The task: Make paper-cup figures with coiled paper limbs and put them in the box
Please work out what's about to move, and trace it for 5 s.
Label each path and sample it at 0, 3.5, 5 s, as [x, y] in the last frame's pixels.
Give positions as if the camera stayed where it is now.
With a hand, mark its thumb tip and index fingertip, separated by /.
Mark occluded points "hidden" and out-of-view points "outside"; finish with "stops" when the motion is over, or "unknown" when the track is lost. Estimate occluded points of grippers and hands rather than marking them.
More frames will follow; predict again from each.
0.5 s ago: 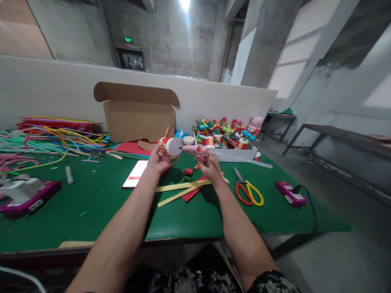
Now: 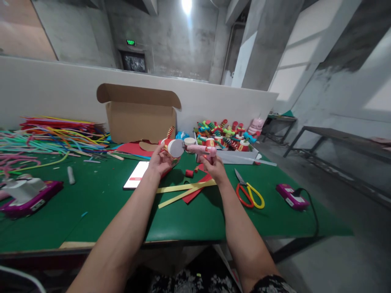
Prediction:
pink hot glue gun: [204, 150] [225, 171] [225, 171]
small red paper roll: [189, 173] [189, 173] [189, 154]
right hand: [200, 156]/[199, 156] [189, 175]/[187, 169] [188, 155]/[190, 153]

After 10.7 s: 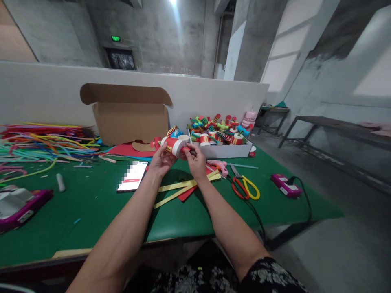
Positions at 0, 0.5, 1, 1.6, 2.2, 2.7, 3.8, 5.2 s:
red and white paper-cup figure with coiled limbs: [174, 146] [174, 145] [173, 145] [182, 151] [183, 157] stops
right hand: [185, 149]/[185, 146] [186, 149]/[187, 148] [184, 149]/[187, 147] [203, 147]/[197, 150] [193, 152]/[193, 146] [179, 154]/[184, 148] [177, 155]/[182, 149] [178, 157]/[188, 146]

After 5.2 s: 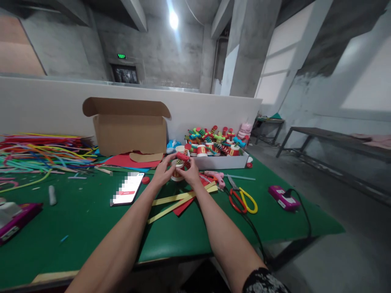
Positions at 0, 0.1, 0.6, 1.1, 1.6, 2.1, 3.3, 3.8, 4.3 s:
red and white paper-cup figure with coiled limbs: [178, 169] [178, 169] [178, 169] [179, 169] [181, 167] [195, 154] [230, 132] [217, 138] [219, 141]
left hand: [176, 164]/[178, 153] [176, 165]/[179, 152] [178, 162]/[178, 152] [175, 161]/[176, 152] [167, 159]/[167, 152] [164, 157]/[163, 154] [219, 157]/[217, 156] [220, 165]/[221, 162] unknown
right hand: [174, 168]/[185, 157] [174, 168]/[185, 156] [175, 168]/[184, 157] [174, 167]/[181, 161] [178, 163]/[184, 159] [197, 148]/[199, 148] [233, 126]/[235, 128] [219, 132]/[221, 132] [220, 137]/[223, 136]

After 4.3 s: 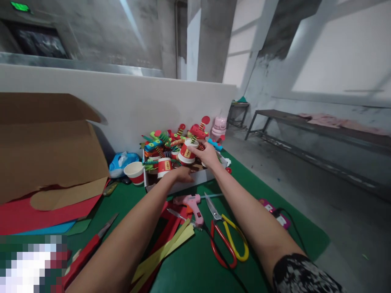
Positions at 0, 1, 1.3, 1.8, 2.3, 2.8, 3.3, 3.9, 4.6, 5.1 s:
red and white paper-cup figure with coiled limbs: [189, 151] [201, 154] [198, 157] [202, 148] [201, 148] [202, 146] [198, 158] [197, 160] stops
right hand: [189, 147]/[193, 142] [199, 150]/[203, 144] [196, 153]/[200, 147] [202, 143]/[206, 139] [201, 143]/[204, 140] [202, 140]/[205, 137] [196, 155]/[199, 151] [196, 158]/[197, 151] [195, 160]/[198, 156] [198, 161]/[201, 151]

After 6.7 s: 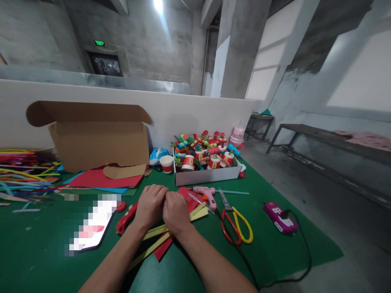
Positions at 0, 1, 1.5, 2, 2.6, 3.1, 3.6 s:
small red and yellow paper coil: hidden hidden [168, 199] [164, 187] [170, 189] stops
left hand: [164, 193]/[169, 193] [156, 199]/[161, 200] [165, 206]/[173, 197] [163, 184]/[161, 179] [162, 198]/[170, 190] [164, 190]/[167, 180] unknown
right hand: [165, 199]/[161, 200] [170, 198]/[168, 190] [169, 203]/[167, 208] [176, 186]/[174, 189] [182, 186]/[179, 188] [178, 188]/[175, 190] [174, 190]/[172, 194]

